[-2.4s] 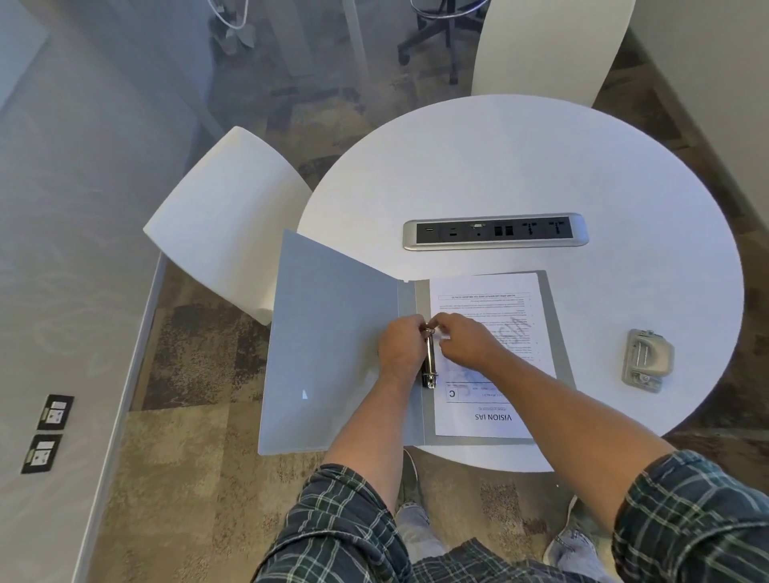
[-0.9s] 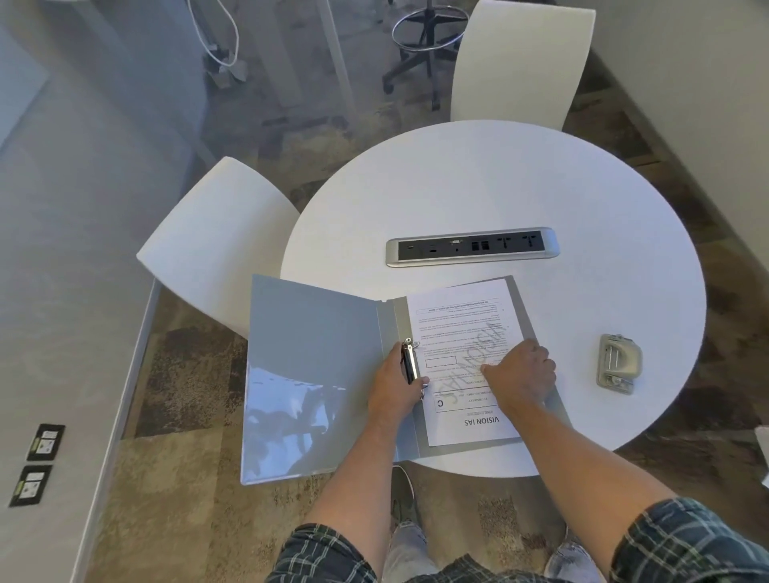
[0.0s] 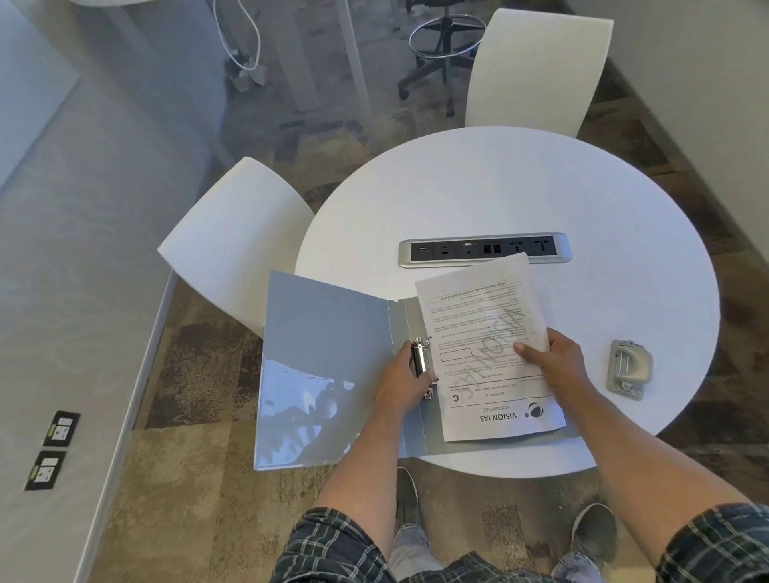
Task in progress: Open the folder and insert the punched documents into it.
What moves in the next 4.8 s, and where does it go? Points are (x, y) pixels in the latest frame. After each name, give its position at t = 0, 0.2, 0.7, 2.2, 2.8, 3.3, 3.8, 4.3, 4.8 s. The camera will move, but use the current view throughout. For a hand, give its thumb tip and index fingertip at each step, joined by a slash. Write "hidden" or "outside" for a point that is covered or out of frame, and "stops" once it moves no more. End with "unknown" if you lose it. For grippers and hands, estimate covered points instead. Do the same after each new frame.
punched printed documents: (487, 349) (481, 353) (481, 354) (484, 359) stops
left hand: (432, 374)/(417, 348) (423, 360)/(411, 342) (422, 346)/(428, 345) (419, 341)/(422, 344) (438, 370)/(423, 342) (435, 381)/(427, 372) (433, 371)/(421, 375) (441, 382)/(421, 390) (443, 380)/(422, 392)
right hand: (514, 350)/(520, 339) (507, 351)/(510, 340) (511, 349)/(515, 335) (512, 351)/(522, 342) (518, 355)/(528, 337) (521, 359)/(534, 332) (452, 392)/(448, 379) (473, 384)/(485, 352) (513, 372)/(549, 368)

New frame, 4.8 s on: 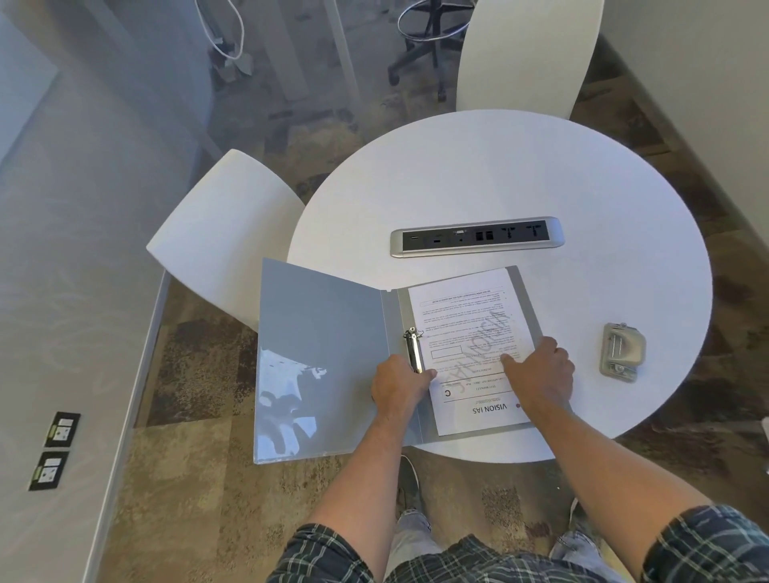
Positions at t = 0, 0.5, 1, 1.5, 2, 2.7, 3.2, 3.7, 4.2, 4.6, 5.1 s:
left hand: (436, 369)/(416, 382) (436, 369)/(416, 381) (436, 369)/(416, 381) (437, 365)/(415, 367) (437, 364)/(419, 362) (437, 364)/(418, 362) (441, 365)/(415, 370) (430, 370)/(417, 368) (413, 365)/(407, 360) (413, 367)/(407, 365) (416, 360)/(412, 360)
right hand: (506, 359)/(542, 354) (501, 345)/(519, 351) (516, 338)/(521, 338) (503, 340)/(531, 320) (524, 337)/(526, 326) (527, 339)/(522, 328) (524, 346)/(539, 326) stops

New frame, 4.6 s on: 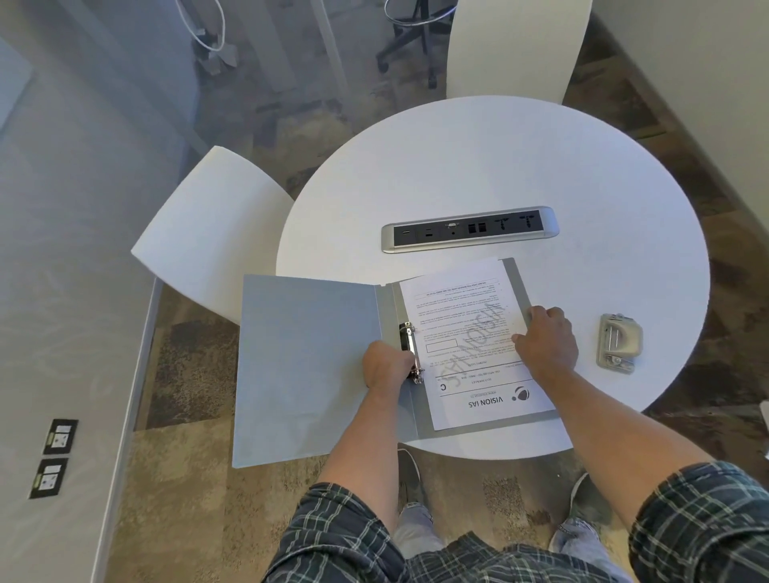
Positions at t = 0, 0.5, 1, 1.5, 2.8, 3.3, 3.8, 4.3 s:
grey ring binder folder: (390, 361) (390, 358) (391, 357) (394, 355) (394, 355) (398, 357) (442, 348) (479, 337)
left hand: (407, 365)/(401, 364) (410, 358)/(406, 358) (407, 351)/(406, 346) (423, 357)/(418, 337) (418, 358)/(419, 364) (386, 327)/(350, 288) (371, 298)/(384, 314) (469, 412)/(466, 356)
right hand: (520, 339)/(533, 322) (521, 340)/(533, 324) (524, 340)/(532, 323) (525, 340)/(531, 326) (426, 374)/(423, 347) (430, 380)/(428, 349) (440, 353)/(445, 322) (540, 355)/(548, 347)

